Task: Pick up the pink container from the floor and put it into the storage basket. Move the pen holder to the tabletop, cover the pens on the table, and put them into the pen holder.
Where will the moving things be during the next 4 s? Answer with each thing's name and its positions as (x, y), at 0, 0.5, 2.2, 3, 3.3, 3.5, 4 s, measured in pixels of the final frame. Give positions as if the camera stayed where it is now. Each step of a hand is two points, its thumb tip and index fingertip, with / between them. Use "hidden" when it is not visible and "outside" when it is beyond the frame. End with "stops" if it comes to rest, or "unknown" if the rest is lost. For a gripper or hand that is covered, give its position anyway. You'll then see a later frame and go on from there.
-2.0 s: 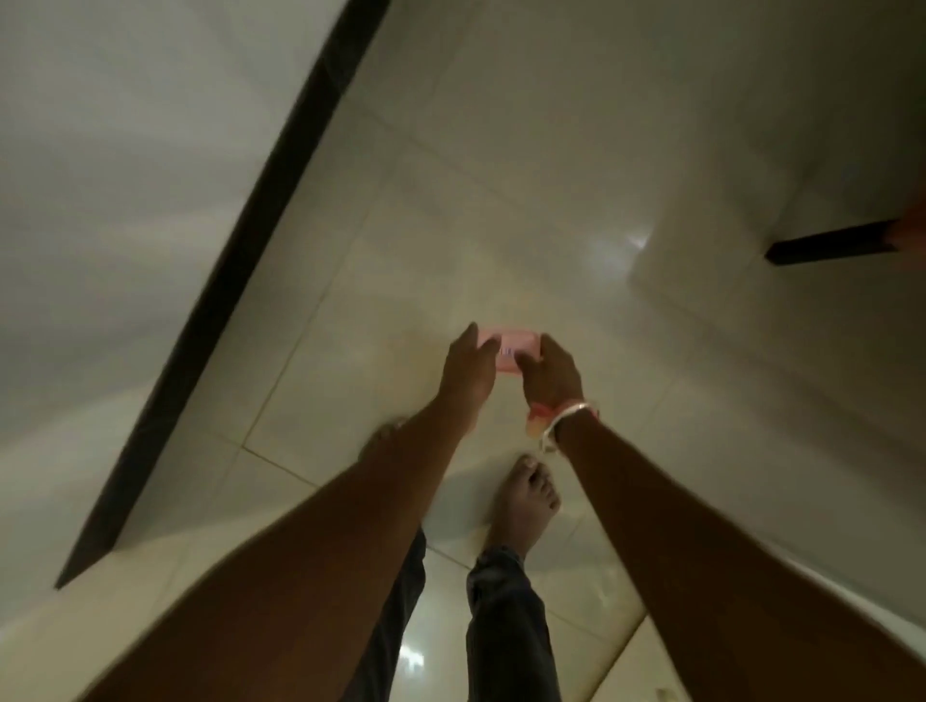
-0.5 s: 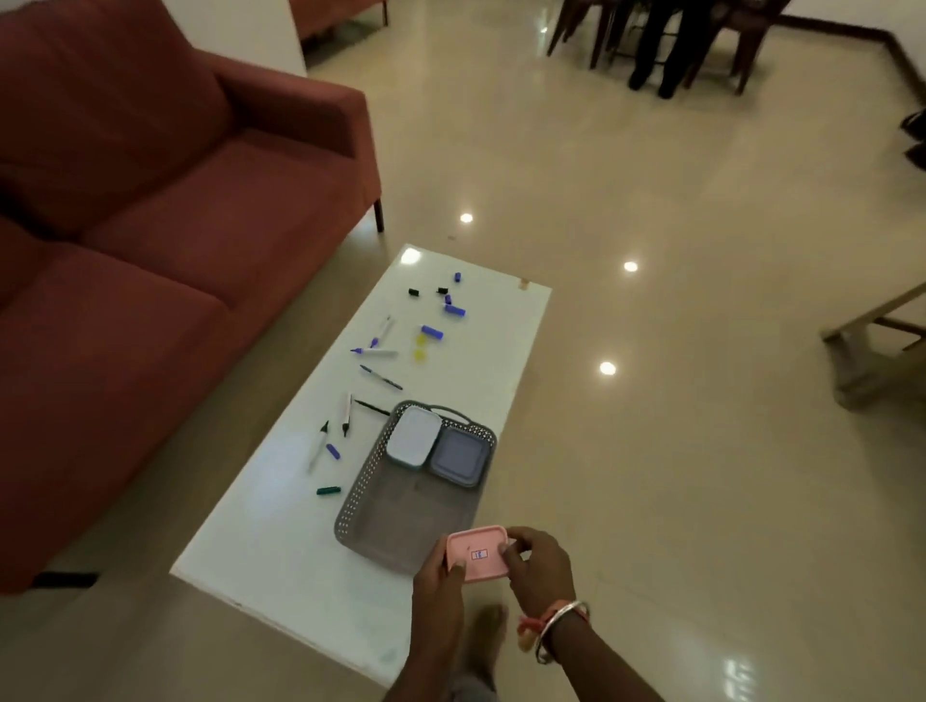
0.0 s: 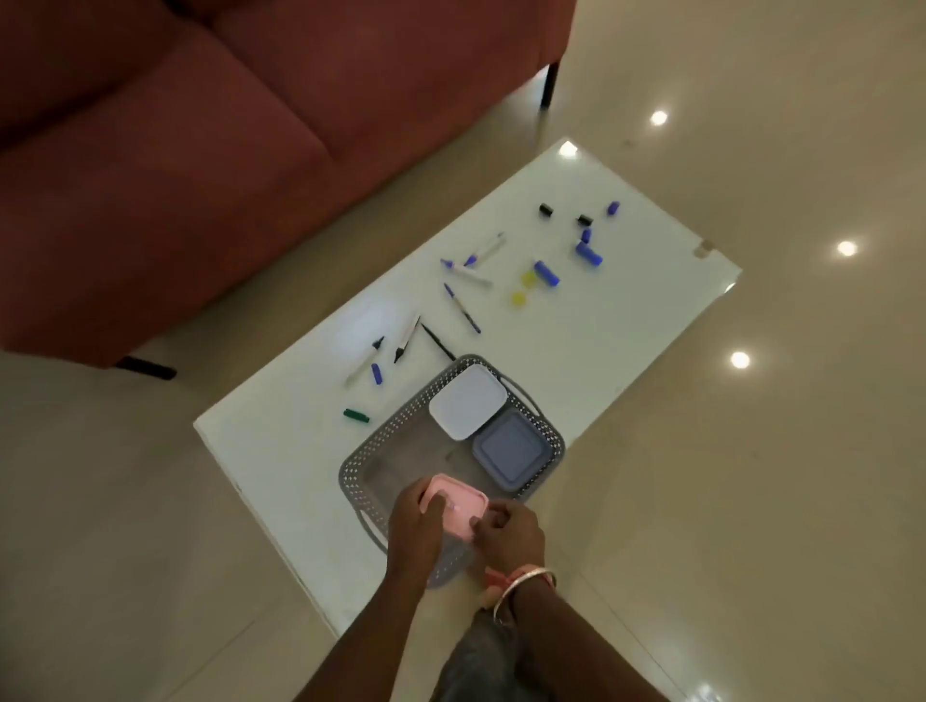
small pink container: (457, 505) (472, 486) stops
left hand: (440, 496)/(439, 479) (457, 486)/(453, 460) (448, 486)/(420, 472) (667, 316)/(572, 315) (834, 289)/(688, 297) (887, 264)/(727, 276) (904, 353)/(782, 352)
right hand: (476, 522)/(480, 513) (489, 482)/(491, 468) (497, 480)/(505, 462) (672, 304)/(663, 240) (797, 271)/(779, 211) (856, 265)/(835, 203) (881, 353)/(850, 302)

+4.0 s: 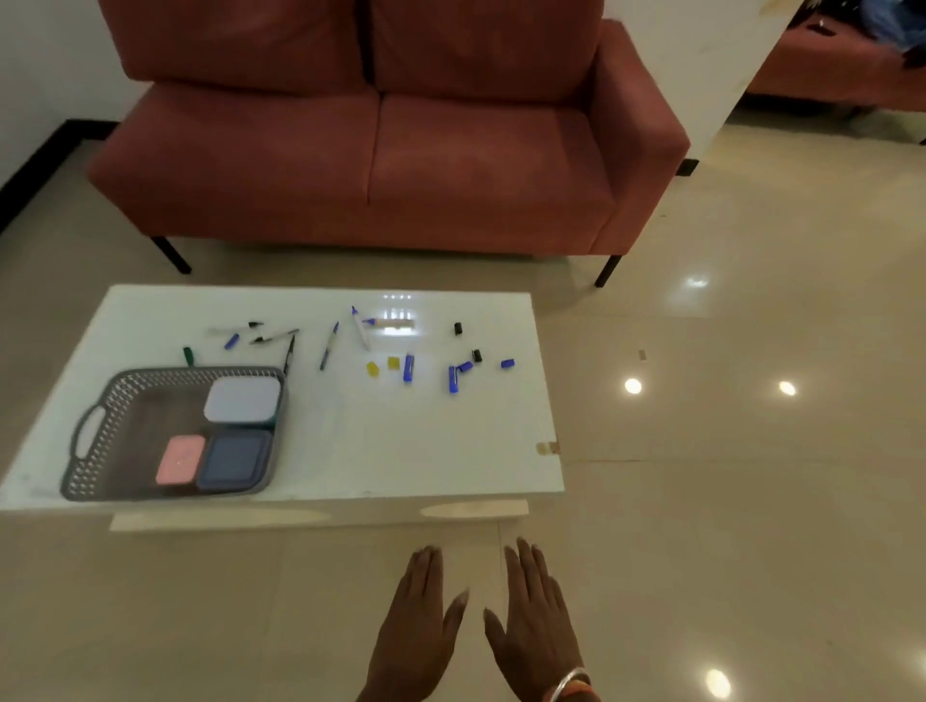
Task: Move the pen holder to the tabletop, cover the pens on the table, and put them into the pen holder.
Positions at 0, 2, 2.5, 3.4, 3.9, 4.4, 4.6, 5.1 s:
blue glue stick: (408, 368) (408, 368) (408, 368) (408, 368) (420, 360) (418, 354) (425, 357) (431, 360)
yellow glue cap: (394, 363) (394, 363) (394, 363) (394, 363) (394, 355) (411, 339) (421, 344) (430, 341)

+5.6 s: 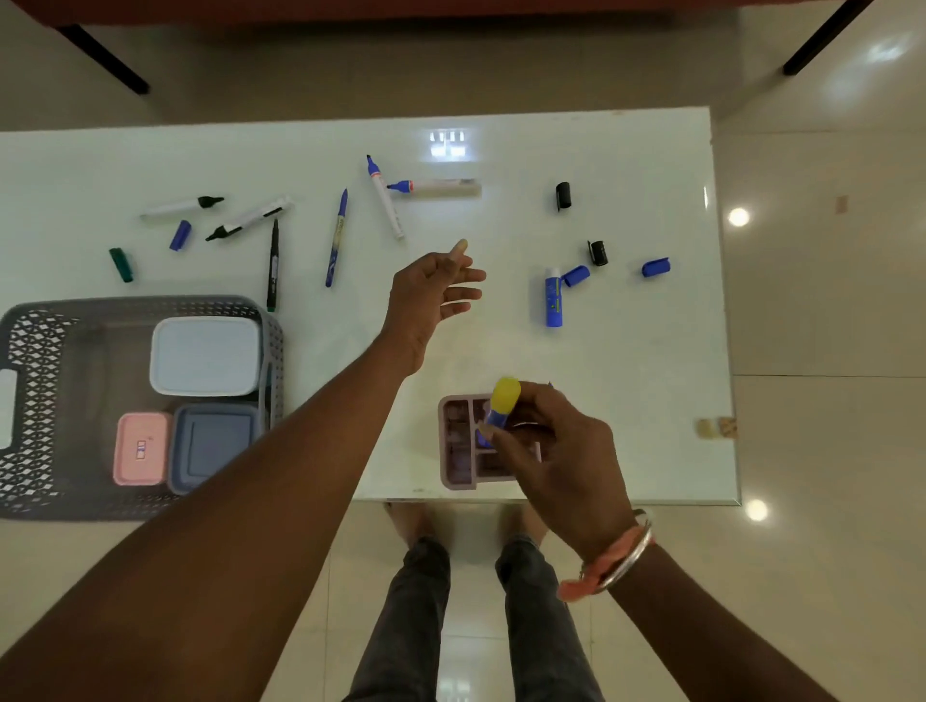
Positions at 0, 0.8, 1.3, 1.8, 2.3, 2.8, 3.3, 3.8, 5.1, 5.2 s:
blue glue stick: (495, 417) (500, 436) (500, 436) (500, 436) (500, 436) (500, 436) hidden hidden hidden hidden
blue glue stick: (553, 300) (553, 300) (507, 295) (487, 283) (504, 277) (527, 322) (490, 442) hidden hidden hidden
yellow glue cap: (505, 392) (521, 436) stops
yellow glue cap: hidden hidden (411, 282) (466, 258) (498, 261) (533, 279) (500, 446) stops
white marker with blue tip: (385, 197) (385, 197) (385, 197) (385, 197) (385, 197) (385, 197) (385, 197) (385, 197) (425, 260) (437, 266)
blue marker cap: (576, 275) (576, 275) (576, 275) (576, 275) (576, 275) (576, 275) (576, 275) (576, 275) (463, 197) (470, 202)
left hand: (459, 252)/(470, 270) (420, 253)/(420, 274) (426, 269)/(398, 263) (459, 251)/(461, 254) (490, 258)/(492, 253) (494, 257)/(510, 260) (458, 300)/(467, 312) (462, 275)/(468, 288) (419, 286)/(405, 283) (428, 294)/(414, 289)
right hand: (488, 435)/(498, 401) (554, 328)/(556, 319) (501, 304)/(517, 299) (485, 288)/(490, 277) (501, 283)/(501, 283) (525, 323)/(526, 300) (488, 466)/(496, 429) (577, 296)/(585, 276) (468, 196)/(472, 185) (476, 195)/(478, 186)

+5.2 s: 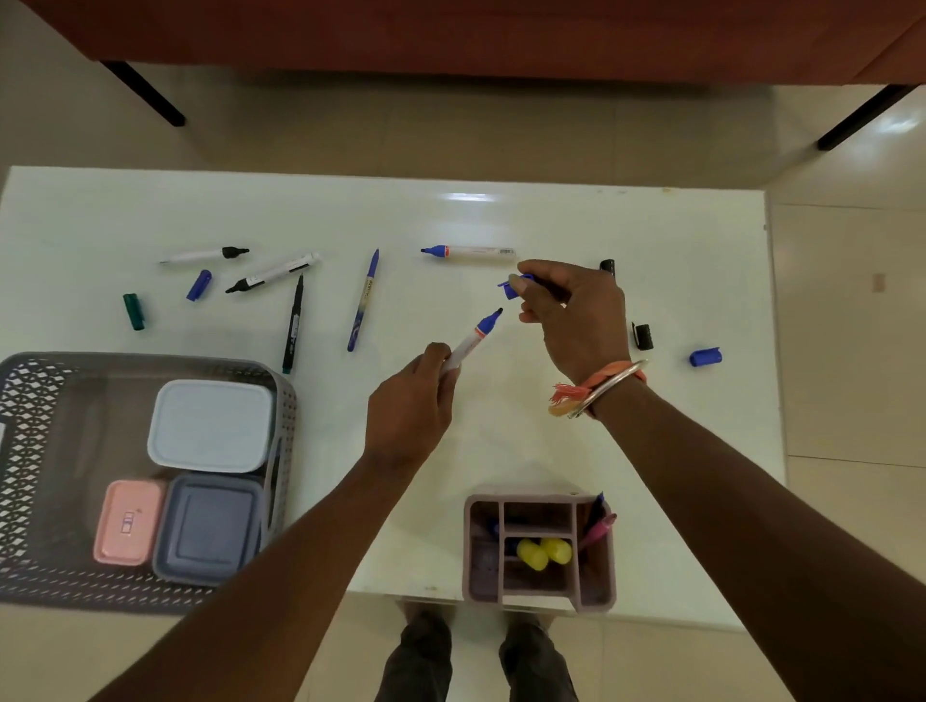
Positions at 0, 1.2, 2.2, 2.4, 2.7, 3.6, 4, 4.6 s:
white marker with blue tip: (470, 342) (543, 412) (483, 557) stops
white marker with blue tip: (469, 252) (469, 252) (469, 252) (469, 252) (483, 243) (473, 314) (479, 309) (498, 301)
blue marker cap: (517, 287) (575, 365) (477, 592) stops
blue marker cap: (705, 356) (705, 356) (703, 358) (702, 359) (702, 359) (610, 280) (588, 295) (546, 324)
left hand: (459, 372)/(444, 364) (479, 358)/(490, 355) (464, 308)/(457, 276) (462, 275)/(456, 230) (447, 253)/(455, 247) (487, 318)/(441, 284) (492, 308)/(444, 286) (520, 305)/(459, 282)
right hand: (523, 279)/(524, 267) (551, 395)/(563, 346) (628, 331)/(652, 307) (643, 322)/(668, 302) (688, 362)/(695, 348) (603, 287)/(614, 260) (578, 306)/(602, 307) (556, 332)/(567, 331)

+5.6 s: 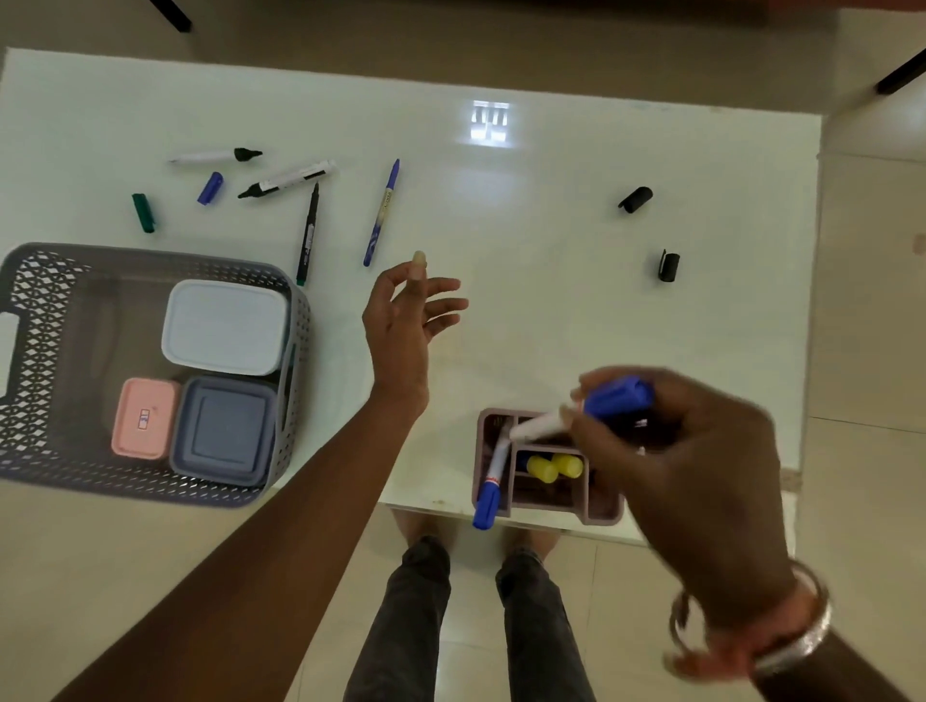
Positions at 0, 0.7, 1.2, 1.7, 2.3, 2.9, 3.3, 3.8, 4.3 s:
white marker with blue tip: (495, 470) (495, 470) (501, 449) (505, 426) stops
white marker with blue tip: (567, 415) (496, 408) stops
blue marker cap: (486, 505) (486, 505) (499, 463) (504, 424) stops
blue marker cap: (619, 397) (497, 406) stops
thin blue pen: (382, 211) (382, 211) (382, 211) (382, 211) (382, 211) (382, 211) (382, 211) (406, 209) (349, 186)
slim blue pen cap: (210, 187) (210, 187) (210, 187) (210, 187) (210, 187) (210, 187) (210, 187) (208, 173) (308, 142)
left hand: (419, 269)/(432, 276) (419, 297)/(429, 305) (423, 290)/(433, 298) (423, 271)/(434, 278) (372, 221)/(354, 193) (298, 159)/(280, 140) (232, 191)/(215, 172) (191, 194)/(189, 173) (298, 144)/(302, 122)
right hand: (567, 426)/(576, 392) (501, 454)/(502, 422) (496, 472)/(497, 450) (497, 446)/(517, 405) (596, 300)/(619, 281) (603, 239)/(633, 207) (363, 191)/(401, 181) (390, 199)/(397, 204) (339, 180)/(340, 193)

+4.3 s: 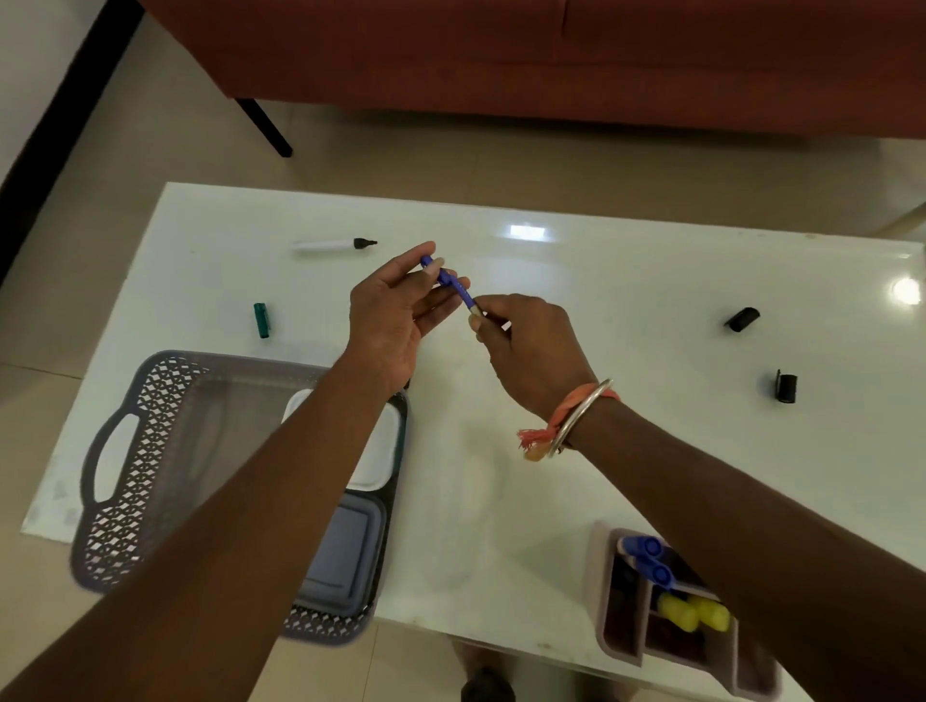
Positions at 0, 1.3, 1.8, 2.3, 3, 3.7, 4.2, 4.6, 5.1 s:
thin blue pen: (475, 310) (624, 365) (842, 577) (761, 599) stops
slim blue pen cap: (437, 269) (602, 303) (889, 541) (764, 596) stops
white marker with black tip: (334, 245) (334, 245) (334, 245) (334, 245) (334, 245) (439, 207) (661, 340) (724, 363) (725, 369)
black marker cap: (742, 318) (742, 318) (742, 318) (742, 318) (742, 318) (742, 318) (724, 327) (742, 334) (724, 322)
left hand: (434, 274)/(435, 253) (610, 314)/(617, 286) (581, 368)/(574, 350) (552, 345)/(549, 327) (295, 252)/(295, 233) (432, 219)/(439, 208) (637, 346)/(644, 341) (694, 362)/(698, 356) (690, 358)/(666, 345)
right hand: (478, 309)/(471, 319) (637, 344)/(621, 346) (851, 610)/(878, 566) (880, 507)/(884, 478) (418, 277)/(413, 268) (723, 307)/(744, 298) (733, 323)/(740, 317) (756, 323)/(763, 319) (704, 342)/(733, 302)

